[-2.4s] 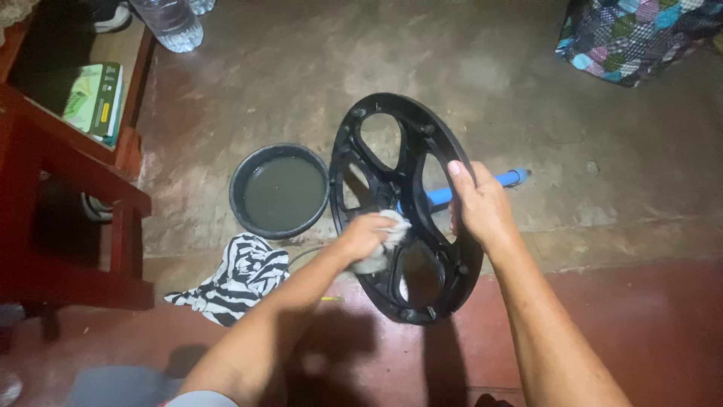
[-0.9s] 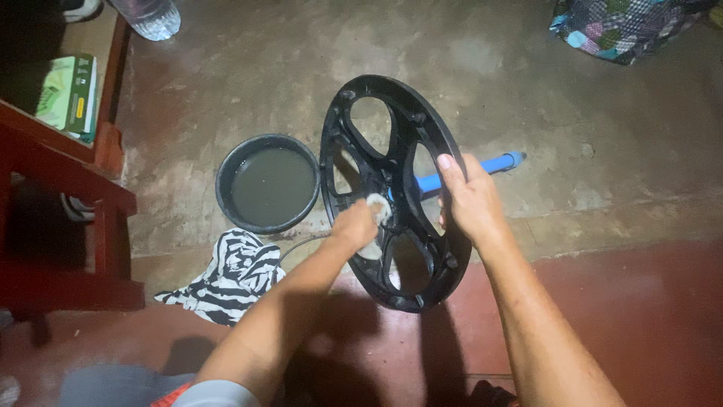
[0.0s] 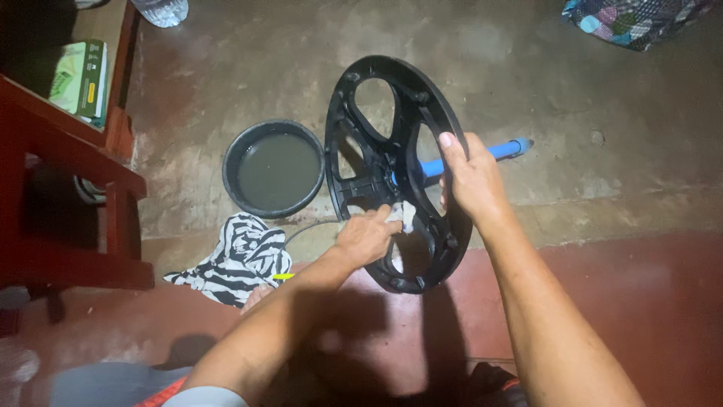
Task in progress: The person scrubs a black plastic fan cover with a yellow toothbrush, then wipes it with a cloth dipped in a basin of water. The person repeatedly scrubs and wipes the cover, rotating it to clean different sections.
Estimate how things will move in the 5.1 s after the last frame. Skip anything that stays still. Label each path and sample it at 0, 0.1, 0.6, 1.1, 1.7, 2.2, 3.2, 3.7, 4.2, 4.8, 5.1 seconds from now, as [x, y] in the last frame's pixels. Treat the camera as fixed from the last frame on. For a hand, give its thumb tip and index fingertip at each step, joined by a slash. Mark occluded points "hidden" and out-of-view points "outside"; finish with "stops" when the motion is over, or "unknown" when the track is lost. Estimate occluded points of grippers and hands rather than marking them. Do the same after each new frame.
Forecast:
light gray cleaning cloth: [395, 217] [391, 225] [342, 259] [325, 255] [418, 210] [423, 214] [419, 208] [415, 206] [440, 204] [423, 205] [434, 188]
left hand: [385, 236]/[396, 231] [379, 242]/[391, 234] [344, 267]/[354, 241] [335, 242]/[333, 236] [425, 207]/[424, 199] [421, 215]/[429, 198] [429, 204]/[433, 197] [417, 204]/[420, 197] [442, 210]/[445, 198] [421, 200]/[429, 194] [428, 201]/[434, 195]
right hand: [445, 137]/[444, 148] [444, 136]/[444, 149] [445, 155]/[450, 153] [463, 217]/[455, 215] [472, 148]/[467, 173] [462, 150]/[466, 179] [457, 149]/[457, 173] [457, 148]/[459, 170] [454, 148]/[457, 169] [453, 144]/[454, 165] [452, 141]/[455, 167]

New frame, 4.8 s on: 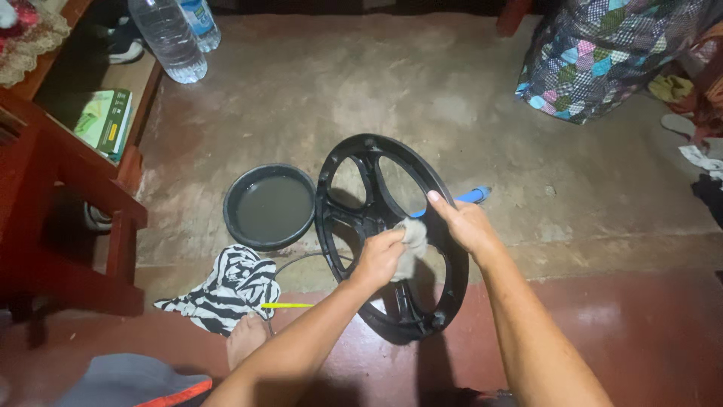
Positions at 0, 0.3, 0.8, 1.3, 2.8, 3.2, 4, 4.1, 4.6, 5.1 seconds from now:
black round plastic fan base with blue pole: [384, 226] [386, 224] [383, 223] [383, 227] [388, 236] [404, 246] [406, 244] [405, 245] [405, 241] [402, 236]
light gray cleaning cloth: [409, 244] [418, 230] [416, 237] [423, 245] [342, 216] [357, 225] [426, 248] [429, 248] [408, 260] [435, 245]
left hand: [407, 240]/[414, 235] [414, 241]/[418, 236] [424, 244]/[426, 237] [427, 240]/[434, 240] [334, 206]/[343, 191] [360, 226]/[359, 201] [427, 243]/[440, 230] [431, 244]/[444, 225] [406, 256]/[406, 239] [422, 259]/[437, 246]
right hand: [434, 193]/[436, 211] [434, 191]/[437, 212] [432, 190]/[435, 209] [431, 190]/[435, 209] [449, 191]/[439, 214] [441, 170]/[442, 197] [438, 173]/[445, 191] [439, 173]/[445, 192] [435, 170]/[438, 183] [433, 167]/[435, 186]

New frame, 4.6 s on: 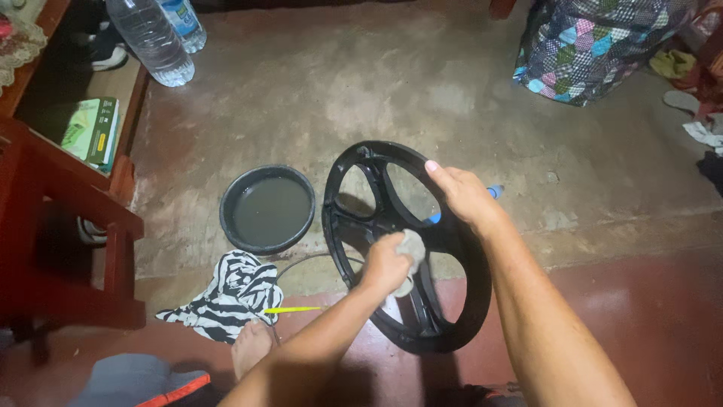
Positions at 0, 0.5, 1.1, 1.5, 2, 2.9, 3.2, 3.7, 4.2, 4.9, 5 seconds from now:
black round plastic fan base with blue pole: [404, 240] [401, 234] [400, 234] [404, 235] [411, 241] [419, 260] [414, 267] [401, 230] [418, 195] [409, 200] [410, 196]
light gray cleaning cloth: [409, 258] [436, 242] [433, 243] [425, 271] [416, 233] [433, 218] [408, 219] [386, 176] [440, 123] [447, 176] [441, 180]
left hand: [407, 254]/[405, 236] [424, 258]/[437, 243] [422, 262]/[436, 246] [423, 253]/[443, 240] [414, 231]/[420, 205] [440, 222]/[440, 206] [422, 192]/[414, 177] [405, 137]/[389, 133] [432, 135]/[445, 117] [419, 187]/[441, 181] [422, 192]/[433, 186]
right hand: [431, 165]/[435, 177] [429, 162]/[432, 180] [429, 162]/[432, 179] [432, 162]/[430, 181] [436, 162]/[442, 181] [502, 285]/[485, 302] [522, 270]/[520, 261] [563, 292]/[506, 299] [610, 230]/[549, 247] [602, 225]/[543, 244] [603, 224]/[545, 243]

